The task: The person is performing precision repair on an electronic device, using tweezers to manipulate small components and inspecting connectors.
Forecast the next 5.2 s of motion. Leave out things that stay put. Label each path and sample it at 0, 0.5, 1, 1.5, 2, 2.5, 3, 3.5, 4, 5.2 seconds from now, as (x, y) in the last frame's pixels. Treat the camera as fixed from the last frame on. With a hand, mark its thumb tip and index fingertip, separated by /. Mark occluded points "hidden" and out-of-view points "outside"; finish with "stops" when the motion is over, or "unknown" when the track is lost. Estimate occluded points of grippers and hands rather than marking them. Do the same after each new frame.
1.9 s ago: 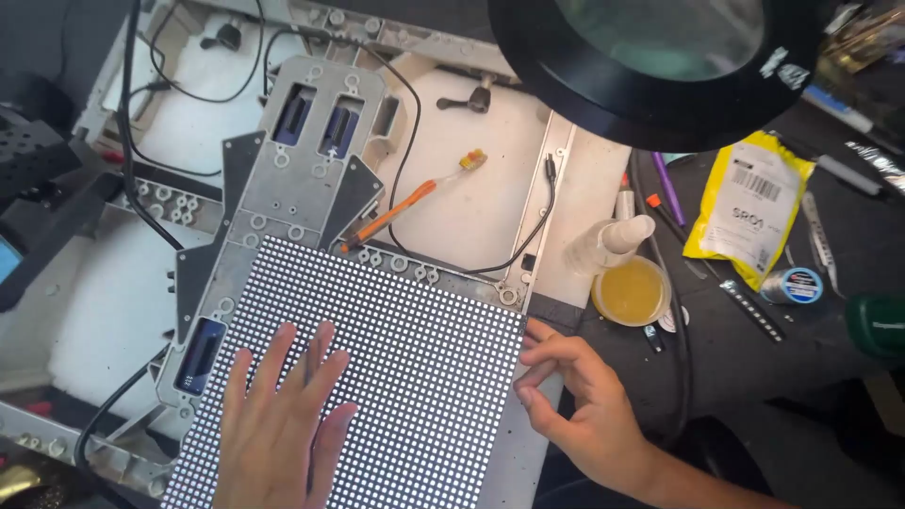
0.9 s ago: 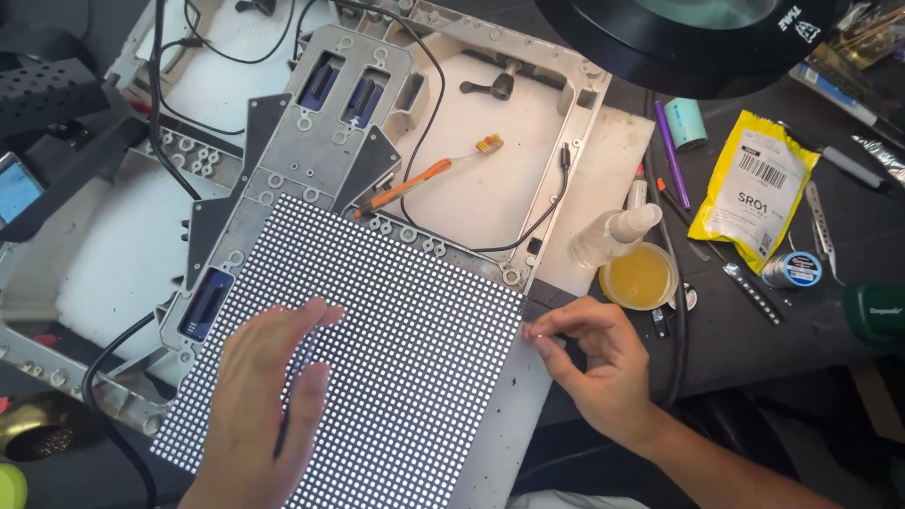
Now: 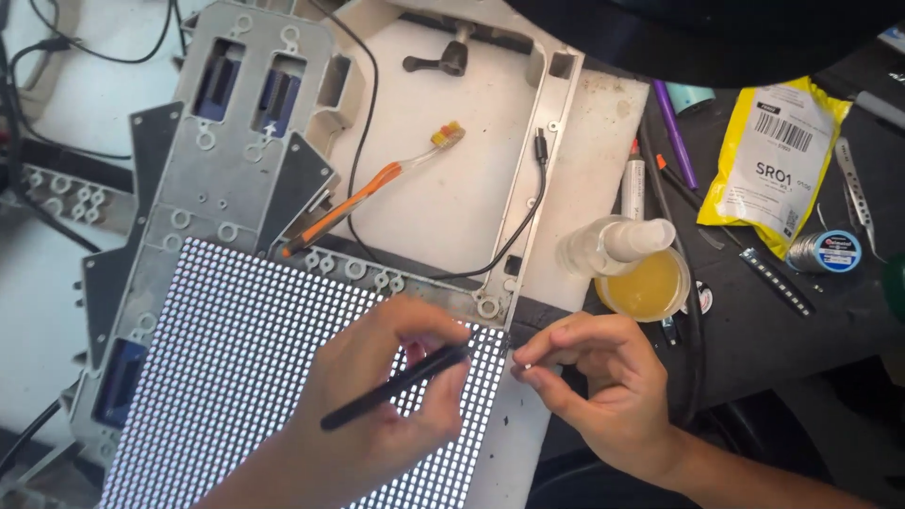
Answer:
black tweezers: (413, 378) (457, 413) (458, 415) (456, 418) (453, 419) (451, 425) (449, 438) stops
left hand: (460, 374)/(456, 336) (496, 399)/(499, 380) (505, 402)/(501, 385) (493, 396)/(498, 385) (496, 397)/(497, 385) (491, 412)/(496, 390) (491, 417)/(496, 395) (497, 413)/(497, 399) (491, 405)/(494, 400) (482, 411)/(495, 400)
right hand: (534, 376)/(559, 339) (531, 380)/(564, 334) (530, 386)/(568, 333) (531, 386)/(564, 332) (531, 389)/(567, 335) (523, 390)/(546, 337) (527, 379)/(519, 367) stops

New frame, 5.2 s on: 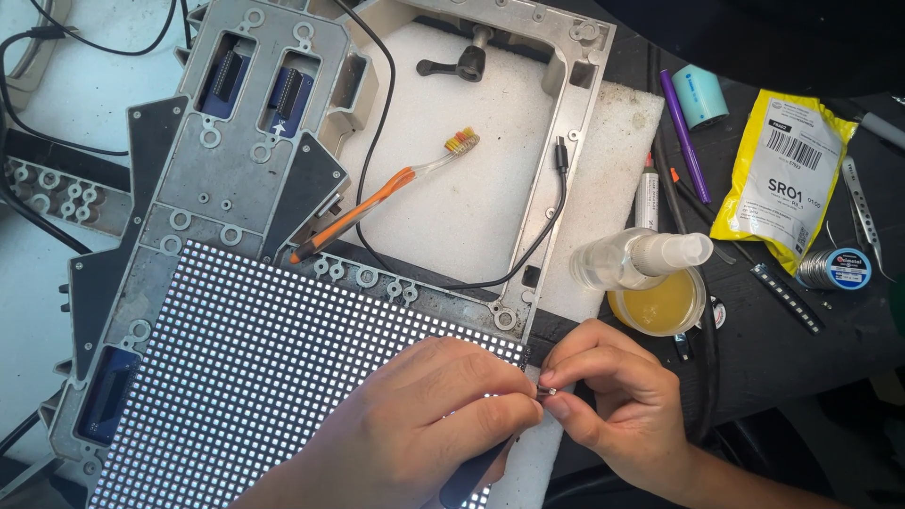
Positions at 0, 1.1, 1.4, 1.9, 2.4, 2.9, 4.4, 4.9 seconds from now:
black tweezers: (485, 458) (483, 458) (485, 458) (483, 460) (484, 459) (485, 459) (483, 463) (453, 400)
tiny white LED chip: (552, 392) (551, 392) (552, 392) (551, 393) (552, 391) (553, 391) (552, 388) (529, 359)
left hand: (510, 429)/(527, 417) (511, 427)/(523, 422) (511, 430)/(527, 418) (514, 432)/(530, 419) (524, 447)/(532, 415) (523, 440)/(533, 414) (519, 428)/(534, 405) (494, 388)/(499, 372)

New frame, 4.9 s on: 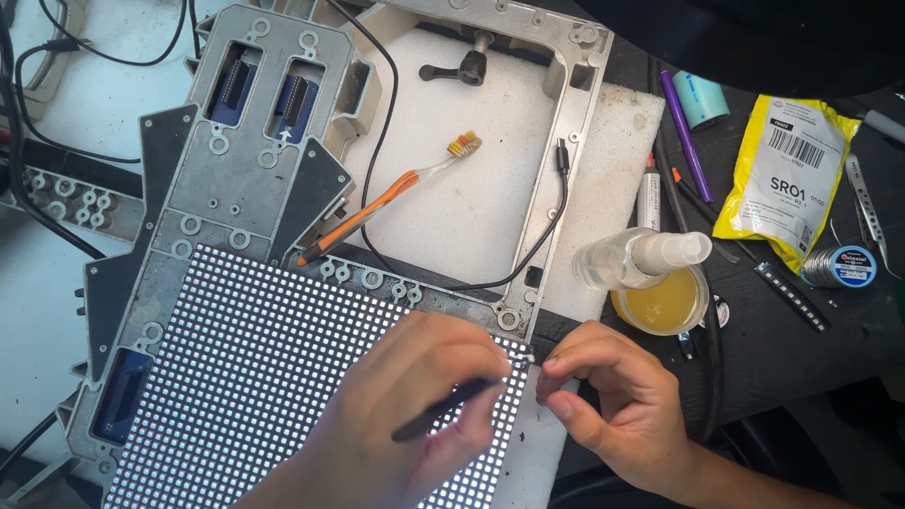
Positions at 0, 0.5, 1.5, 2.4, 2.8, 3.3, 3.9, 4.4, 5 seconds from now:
black tweezers: (455, 399) (476, 401) (481, 405) (480, 410) (480, 410) (472, 408) (466, 398) stops
left hand: (496, 386)/(501, 371) (507, 390)/(511, 371) (510, 395)/(515, 376) (512, 394)/(513, 377) (513, 397)/(512, 381) (504, 396)/(501, 384) (494, 389)/(497, 377) stops
right hand: (551, 396)/(549, 370) (545, 407)/(542, 347) (542, 411)/(537, 365) (542, 410)/(537, 365) (544, 410)/(539, 365) (543, 410)/(538, 365) (544, 410)/(538, 369) stops

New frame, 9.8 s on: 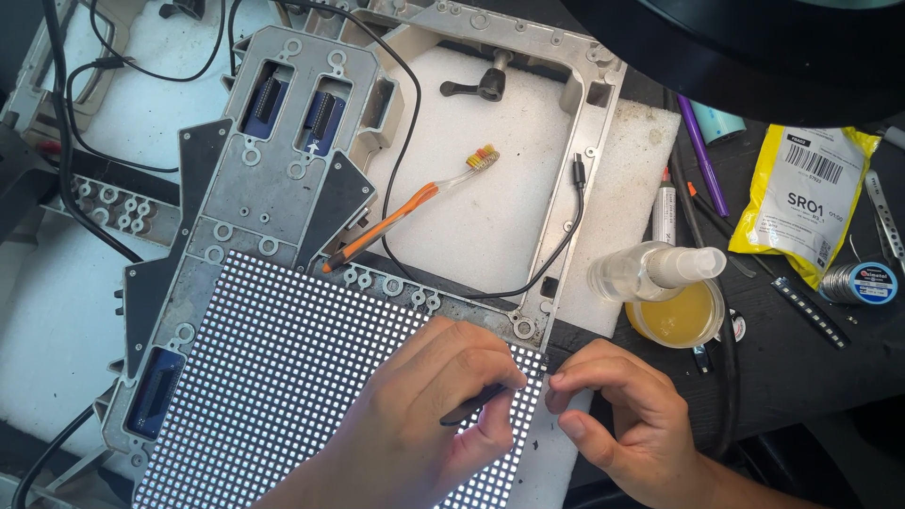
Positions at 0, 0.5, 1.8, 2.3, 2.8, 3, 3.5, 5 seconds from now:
black tweezers: (481, 399) (481, 398) (480, 399) (496, 478) (456, 425) (501, 414) (511, 423) (513, 436)
left hand: (506, 390)/(514, 386) (508, 388)/(517, 384) (506, 388)/(514, 384) (543, 446)/(550, 436) (518, 428)/(519, 412) (536, 413)/(530, 397) (545, 407)/(539, 400) (552, 435)/(564, 420)
right hand: (562, 415)/(554, 386) (563, 416)/(555, 386) (562, 415)/(554, 386) (577, 437)/(558, 392) (581, 430)/(593, 435) (569, 433)/(590, 411) (574, 406)/(576, 395) (578, 405)/(570, 390)

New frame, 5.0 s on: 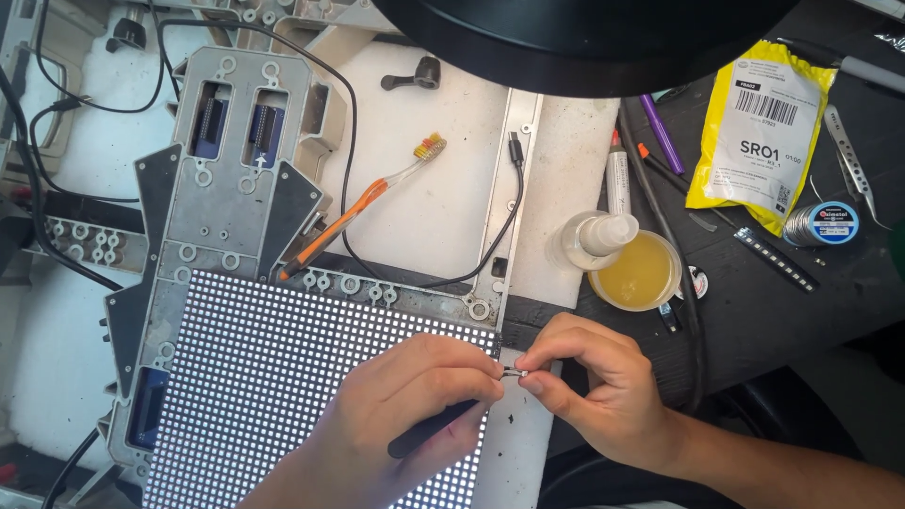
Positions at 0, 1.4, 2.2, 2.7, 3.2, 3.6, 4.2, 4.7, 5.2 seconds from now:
black tweezers: (447, 416) (467, 405) (606, 375) (605, 373) (602, 374) (604, 376) (603, 364) (483, 456) (477, 460)
tiny white LED chip: (523, 373) hidden hidden hidden hidden hidden hidden (625, 439) (576, 399)
round cup of yellow flux: (635, 271) (630, 295) (620, 323) stops
left hand: (485, 410)/(495, 395) (505, 419)/(515, 389) (625, 375)/(624, 368) (613, 370)/(622, 360) (602, 373)/(621, 358) (608, 371)/(621, 359) (619, 374)/(624, 368) (517, 463)/(516, 464) (519, 441)/(510, 458)
right hand: (527, 378)/(522, 365) (682, 299)/(666, 285) (673, 337)/(671, 330) (660, 334)/(662, 326) (658, 334)/(660, 326) (657, 334)/(661, 328) (668, 344)/(673, 339) (623, 447)/(612, 436) (573, 404)/(564, 396)

